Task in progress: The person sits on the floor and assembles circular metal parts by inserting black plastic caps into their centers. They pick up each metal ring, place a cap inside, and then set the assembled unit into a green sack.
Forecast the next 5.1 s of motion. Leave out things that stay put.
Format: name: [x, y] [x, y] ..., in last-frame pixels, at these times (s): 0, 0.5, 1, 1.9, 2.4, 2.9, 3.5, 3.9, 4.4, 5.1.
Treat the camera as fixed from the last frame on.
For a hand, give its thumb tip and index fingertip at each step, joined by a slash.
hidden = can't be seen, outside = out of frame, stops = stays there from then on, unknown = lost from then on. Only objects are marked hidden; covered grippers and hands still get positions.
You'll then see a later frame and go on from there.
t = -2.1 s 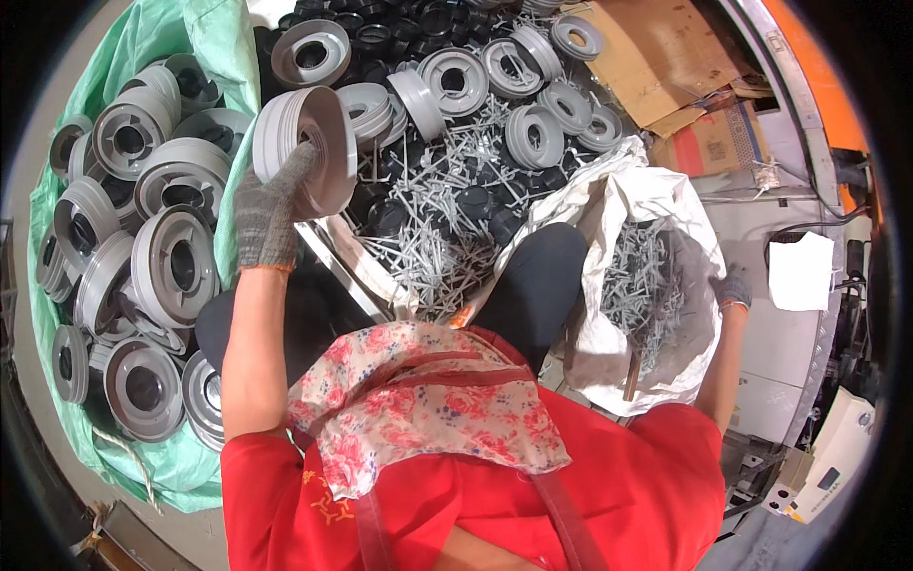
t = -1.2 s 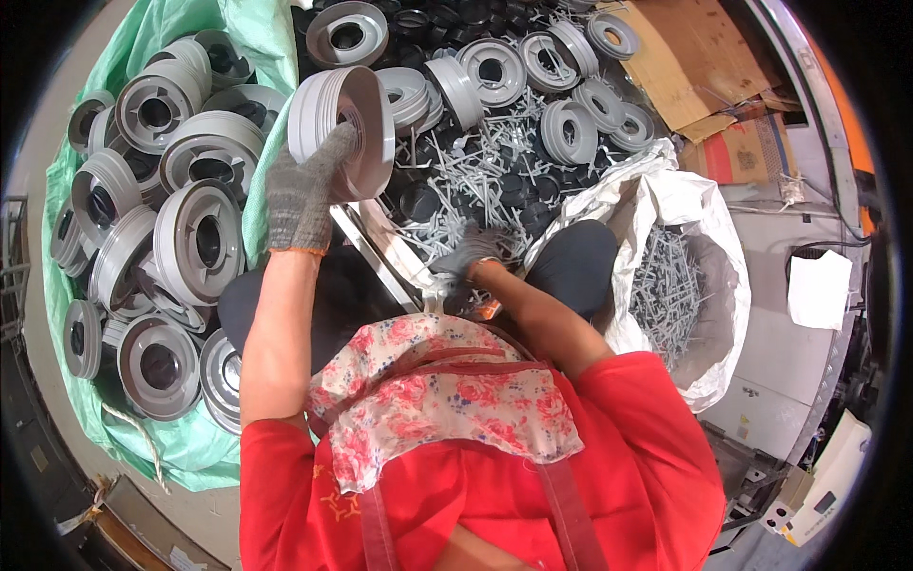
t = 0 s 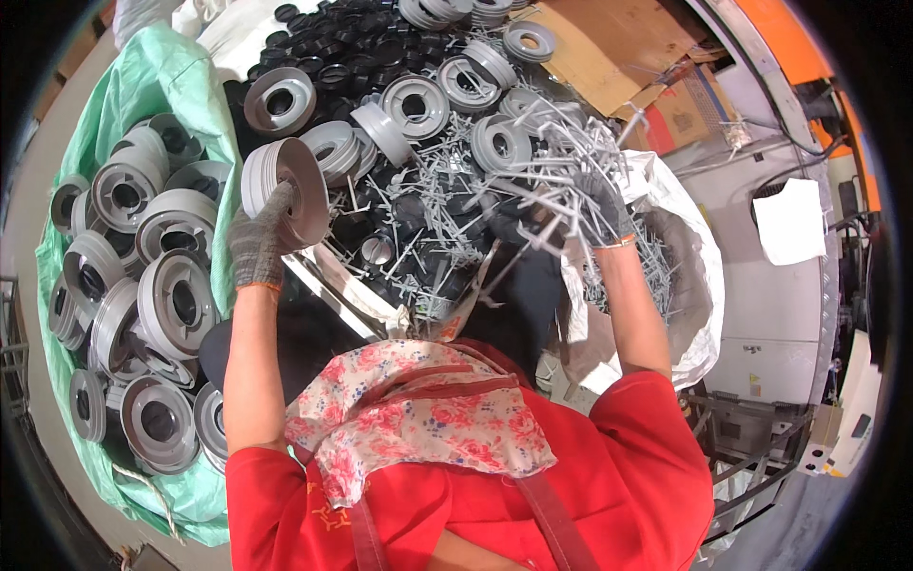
grey ribbed ring: [285, 194] [298, 192] [296, 191] [299, 196] [306, 194] [305, 190] [310, 189] [305, 189] [291, 193] [304, 184]
grey ribbed ring: [414, 107] [414, 107] [414, 107] [414, 107] [414, 107] [414, 107] [414, 107] [444, 136] [412, 266] [412, 266]
grey ribbed ring: [501, 143] [501, 143] [499, 137] [524, 147] stops
bunch of grey plastic sprues: [564, 178] [683, 254] hidden hidden hidden hidden hidden hidden hidden hidden
black plastic cap: hidden hidden hidden hidden [475, 117] [499, 120] hidden hidden hidden hidden
bunch of grey plastic sprues: hidden hidden hidden hidden hidden hidden hidden hidden [465, 127] [439, 149]
left hand: [284, 187]/[278, 185] [285, 195]/[279, 191] [296, 195]/[286, 195] [304, 211]/[288, 211] [313, 212]/[296, 212] [313, 198]/[298, 199] [314, 194]/[303, 194] [310, 195]/[295, 194] [289, 205]/[273, 207] [310, 199]/[293, 199]
right hand: [596, 176]/[582, 158] [698, 251]/[701, 232] [481, 146]/[478, 139] [453, 118]/[476, 87] [464, 137]/[485, 106] [482, 139]/[482, 116] [635, 198]/[644, 175] [435, 172]/[438, 143] [464, 140]/[481, 136] [434, 181]/[434, 168]

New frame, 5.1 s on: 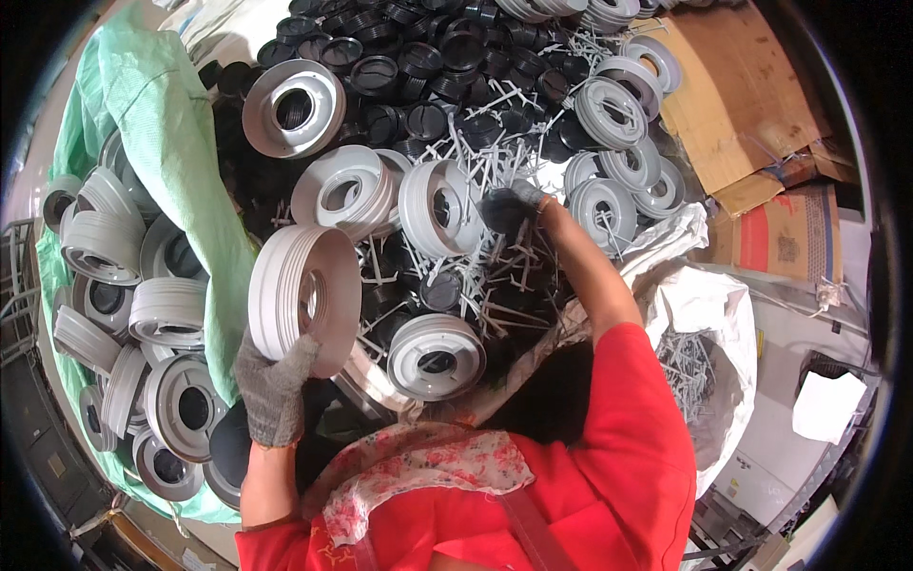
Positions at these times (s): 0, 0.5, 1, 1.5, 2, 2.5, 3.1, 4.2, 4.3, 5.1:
grey ribbed ring: [305, 300] [294, 306] [284, 302] [282, 317] [277, 316] [277, 317] [282, 320] [270, 328] [277, 337] [296, 316]
grey ribbed ring: [439, 208] [439, 208] [439, 208] [439, 208] [484, 165] [499, 164] stops
bunch of grey plastic sprues: [502, 178] [548, 195] [627, 256] hidden hidden hidden hidden hidden hidden hidden
bunch of grey plastic sprues: hidden hidden hidden hidden hidden [461, 232] [468, 239] [663, 249] [761, 319] hidden
left hand: [312, 338]/[292, 315] [300, 326]/[289, 305] [290, 312]/[277, 287] [285, 335]/[273, 305] [283, 336]/[272, 314] [286, 340]/[274, 315] [291, 345]/[277, 320] [273, 344]/[264, 315] [275, 354]/[269, 321] [297, 346]/[283, 320]
right hand: [488, 221]/[491, 197] [523, 210]/[518, 194] [598, 262]/[611, 235] [662, 324]/[679, 312] [482, 186]/[497, 179] [475, 250]/[470, 217] [467, 272]/[471, 255] [656, 240]/[657, 199] [726, 323]/[733, 301] [519, 230]/[537, 200]

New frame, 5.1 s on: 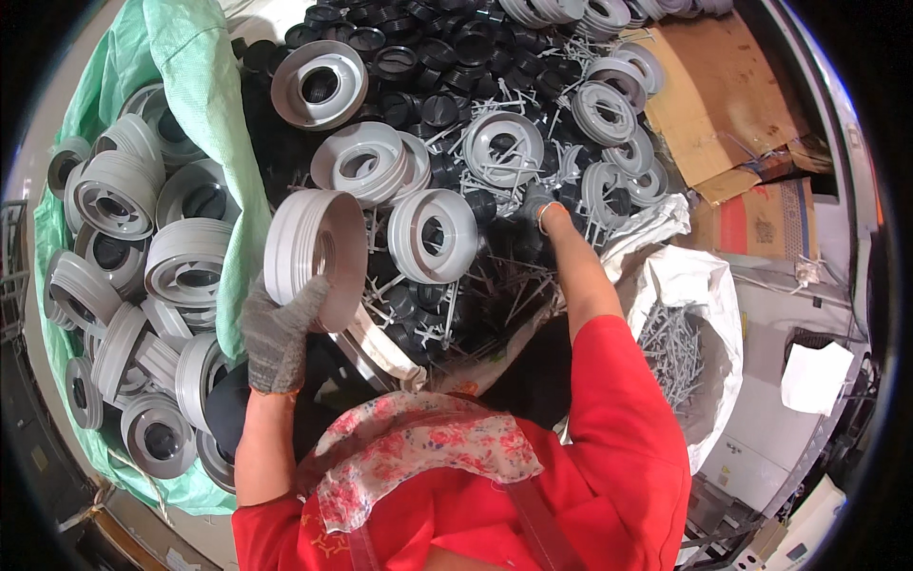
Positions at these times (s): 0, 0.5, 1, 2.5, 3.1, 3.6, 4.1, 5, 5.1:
bunch of grey plastic sprues: hidden hidden hidden hidden [501, 237] [475, 227] [475, 274] [674, 367] [661, 378]
left hand: [318, 284]/[301, 267] [322, 290]/[302, 270] [332, 291]/[310, 267] [319, 267]/[309, 252] [327, 274]/[311, 258] [332, 283]/[311, 262] [331, 281]/[313, 261] [323, 263]/[309, 244] [325, 265]/[308, 246]
right hand: [509, 214]/[525, 187] [478, 222]/[491, 215] [478, 228]/[477, 219] [651, 283]/[661, 278] [496, 258]/[493, 223] [471, 246]/[478, 232] [460, 259]/[454, 255] [711, 333]/[723, 310] [688, 312]/[696, 290]

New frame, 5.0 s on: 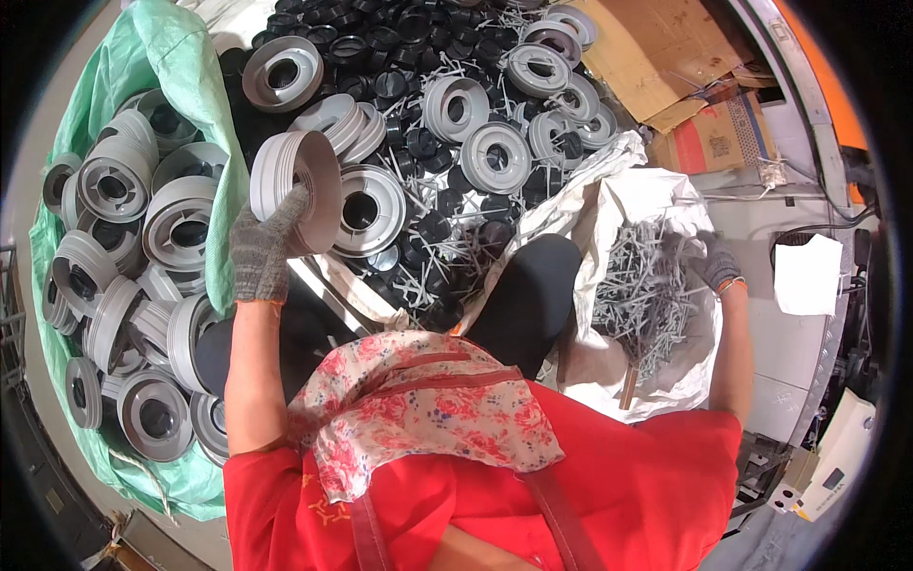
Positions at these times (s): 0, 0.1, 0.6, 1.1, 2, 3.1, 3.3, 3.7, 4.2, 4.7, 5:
grey ribbed ring: [297, 190] [296, 192] [289, 197] [290, 198] [351, 196] [374, 229] stops
green woven sack of rings: [138, 257] [138, 257] [138, 257] [138, 257] [138, 257] [138, 257] [138, 257] [172, 302] [163, 289] [132, 412] [160, 432]
bunch of grey plastic sprues: hidden hidden [428, 253] [457, 186] [674, 259] hidden hidden hidden hidden hidden hidden
left hand: [298, 189]/[286, 185] [299, 191]/[286, 187] [296, 204]/[283, 199] [297, 206]/[285, 201] [356, 216]/[324, 173] [579, 281]/[575, 263] [449, 306]/[436, 287] [253, 479]/[253, 494] [266, 462]/[261, 446] unknown
right hand: [689, 252]/[696, 229] [658, 228]/[662, 207] [446, 253]/[443, 235] [457, 212]/[456, 195] [687, 273]/[698, 262] [676, 273]/[683, 258] [670, 258]/[672, 245] [692, 201]/[691, 195] [280, 115]/[298, 106] [215, 330]/[212, 318] [237, 404]/[225, 374]

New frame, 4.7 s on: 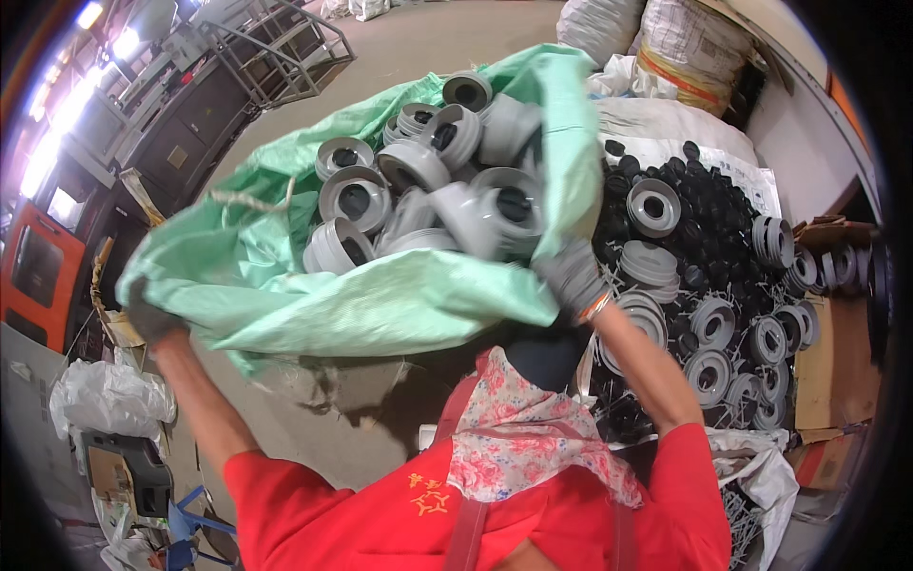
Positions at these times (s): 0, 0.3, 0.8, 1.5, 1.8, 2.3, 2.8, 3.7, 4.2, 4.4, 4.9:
grey ribbed ring: [638, 325] [638, 325] [638, 325] [638, 325] [638, 325] [638, 325] [638, 325] [605, 367] [595, 364] [630, 308] [623, 300]
grey ribbed ring: [745, 401] [745, 401] [745, 401] [745, 401] [745, 401] [745, 401] [745, 401] [749, 394] [698, 405] stops
grey ribbed ring: [653, 207] [653, 207] [653, 207] [653, 207] [653, 207] [653, 207] [654, 209] [699, 325] stops
grey ribbed ring: [767, 340] [767, 340] [767, 340] [767, 340] [767, 340] [767, 340] [767, 340] [767, 340] [753, 345] [745, 336] [685, 395]
green woven sack of rings: [399, 221] [395, 256] [411, 263] [419, 218] [439, 210] [477, 206] [526, 175] [506, 174] stops
left hand: [140, 280]/[150, 263] [145, 294]/[150, 284] [195, 308]/[193, 297] [244, 289]/[244, 279] [336, 285]/[308, 251] [519, 218]/[506, 207] [628, 207]/[612, 176] [641, 386]/[666, 367] [641, 358]/[641, 340] [664, 288]/[661, 272] [656, 275]/[644, 271]
right hand: [539, 270]/[544, 264] [509, 308]/[515, 291] [540, 315]/[560, 291] [598, 205]/[602, 199] [638, 229]/[645, 227] [654, 290]/[669, 281] [641, 261]/[651, 235] [754, 370]/[750, 376] [758, 355]/[751, 354] [746, 351]/[740, 347] [759, 386]/[765, 395]

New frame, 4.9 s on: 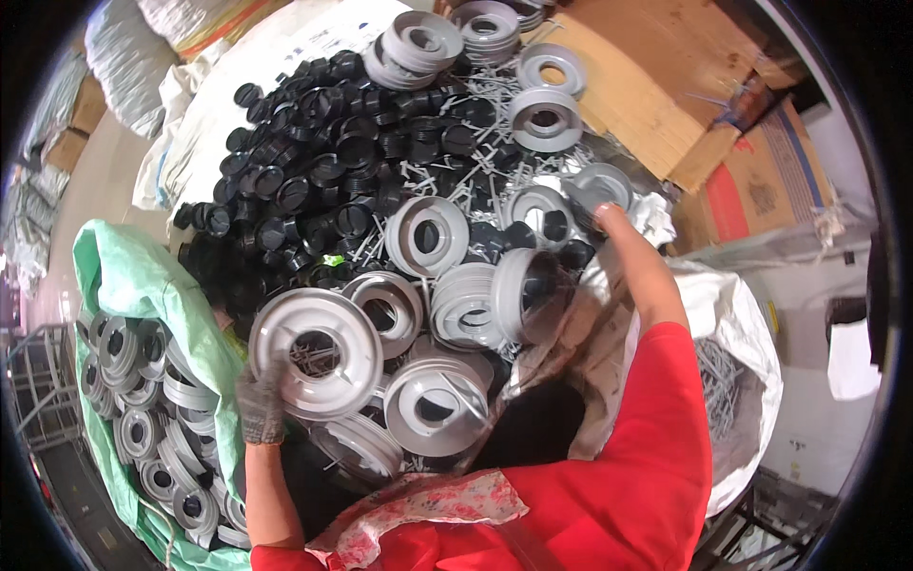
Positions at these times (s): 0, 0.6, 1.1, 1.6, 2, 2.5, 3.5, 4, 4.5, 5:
grey ribbed ring: [315, 354] [356, 374] [317, 384] [288, 342] [267, 339] [270, 337] [278, 346] [285, 331] [297, 324] [279, 338]
grey ribbed ring: [545, 120] [545, 120] [542, 128] [483, 283] [420, 339] stops
grey ribbed ring: [539, 217] [469, 182] hidden hidden hidden hidden hidden hidden hidden hidden
grey ribbed ring: [601, 193] [510, 197] hidden hidden hidden hidden hidden hidden hidden hidden
bunch of grey plastic sprues: [492, 93] [492, 93] [492, 93] [492, 93] [492, 93] [487, 96] [490, 167] [505, 246] [674, 380] [657, 435]
left hand: [280, 352]/[278, 347] [380, 422]/[370, 371] [341, 407]/[322, 369] [294, 360]/[278, 343] [272, 351]/[261, 339] [274, 332]/[259, 327] [281, 379]/[268, 357] [282, 365]/[270, 345] [290, 362]/[281, 339] [272, 375]/[263, 353]
right hand: [566, 194]/[586, 183] [511, 227]/[505, 224] [553, 127]/[549, 89] [509, 321]/[485, 282] [520, 125]/[540, 109] [509, 109]/[531, 86] [505, 193]/[508, 161] [528, 225]/[520, 189] [705, 328]/[691, 311] [666, 359]/[685, 328]

